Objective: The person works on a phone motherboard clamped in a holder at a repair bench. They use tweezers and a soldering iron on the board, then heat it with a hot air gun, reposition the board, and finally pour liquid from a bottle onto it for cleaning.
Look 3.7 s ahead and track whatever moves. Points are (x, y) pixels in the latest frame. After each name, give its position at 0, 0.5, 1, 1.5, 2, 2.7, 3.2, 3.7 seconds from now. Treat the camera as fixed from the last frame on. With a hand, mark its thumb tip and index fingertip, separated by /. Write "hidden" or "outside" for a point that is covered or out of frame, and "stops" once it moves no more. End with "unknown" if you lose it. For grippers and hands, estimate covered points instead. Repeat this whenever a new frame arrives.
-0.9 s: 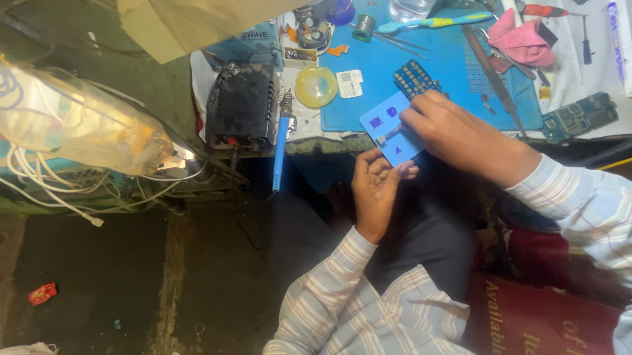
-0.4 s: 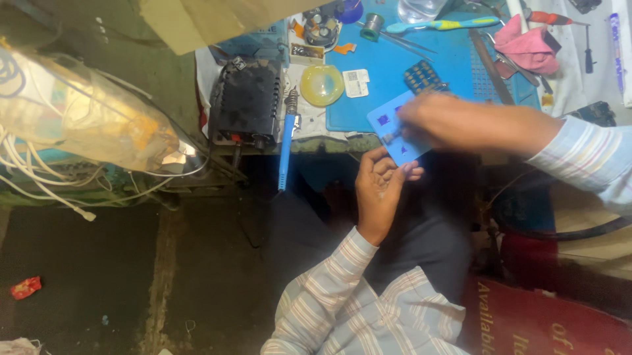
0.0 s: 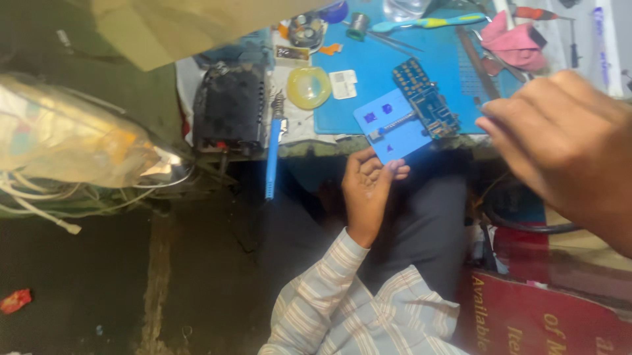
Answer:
light blue circuit board holder: (394, 126) (393, 116) (399, 138) (401, 143) (407, 141) (409, 136) stops
clear plastic bottle with label: (405, 8) (405, 8) (405, 8) (405, 8) (405, 8) (405, 8) (466, 23) (519, 36)
left hand: (390, 165)/(379, 153) (406, 149)/(404, 119) (412, 120)/(414, 104) (411, 127)/(412, 113) (412, 127)/(414, 109) (409, 112)/(409, 84) (420, 129)/(397, 43) (418, 127)/(410, 53)
right hand: (489, 127)/(497, 115) (416, 142)/(458, 95) (414, 137)/(459, 92) (410, 136)/(470, 100) (426, 135)/(488, 98) (425, 127)/(477, 81) unknown

